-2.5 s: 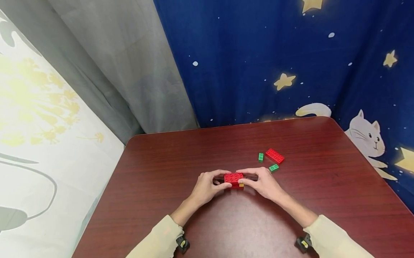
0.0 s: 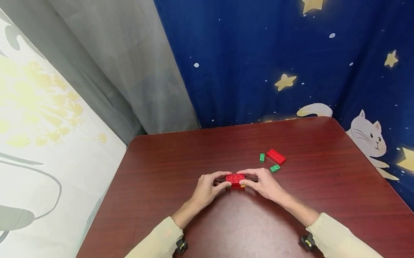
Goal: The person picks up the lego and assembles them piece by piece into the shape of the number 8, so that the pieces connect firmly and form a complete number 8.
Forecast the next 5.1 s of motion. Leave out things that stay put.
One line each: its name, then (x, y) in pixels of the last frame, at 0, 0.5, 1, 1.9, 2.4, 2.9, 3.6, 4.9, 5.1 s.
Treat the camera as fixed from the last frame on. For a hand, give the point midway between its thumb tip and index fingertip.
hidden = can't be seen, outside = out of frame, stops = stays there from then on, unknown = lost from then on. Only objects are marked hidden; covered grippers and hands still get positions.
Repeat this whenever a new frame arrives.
small green lego brick: (276, 168) (276, 168) (276, 168) (275, 168) (274, 168) (275, 168) (264, 168) (243, 174) (242, 174)
right hand: (234, 179) (235, 178) (261, 163) (271, 167) (270, 168) (270, 168) (261, 168) (239, 177) (238, 177)

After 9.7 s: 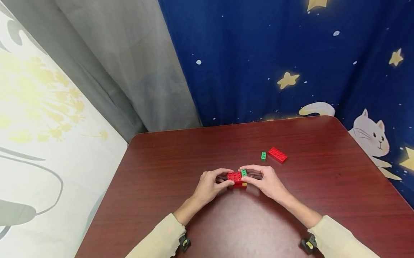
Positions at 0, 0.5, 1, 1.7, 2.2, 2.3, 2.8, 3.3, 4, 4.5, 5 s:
small green lego brick: (264, 156) (264, 156) (264, 156) (264, 156) (264, 156) (263, 155) (263, 155) (263, 155) (260, 158) (254, 159) (248, 160)
right hand: (237, 176) (239, 175) (257, 159) (261, 156) (261, 154) (261, 154) (260, 155) (260, 156) (256, 159) (250, 160) (245, 161)

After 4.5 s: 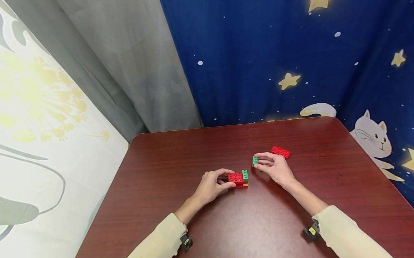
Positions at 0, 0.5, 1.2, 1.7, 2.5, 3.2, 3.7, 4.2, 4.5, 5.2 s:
small green lego brick: (255, 160) (250, 161) (241, 164) (234, 169) (231, 173) stops
right hand: (251, 161) (246, 162) (237, 166) (230, 171) (227, 174) (227, 176) (226, 176) (228, 175) (236, 175) (238, 176)

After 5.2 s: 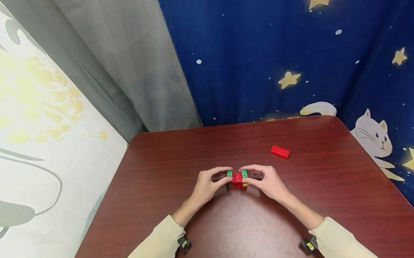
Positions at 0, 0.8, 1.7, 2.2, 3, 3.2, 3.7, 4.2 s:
right hand: (238, 176) (238, 176) (238, 177) (238, 177) (239, 177) (246, 174) (276, 152) (281, 151)

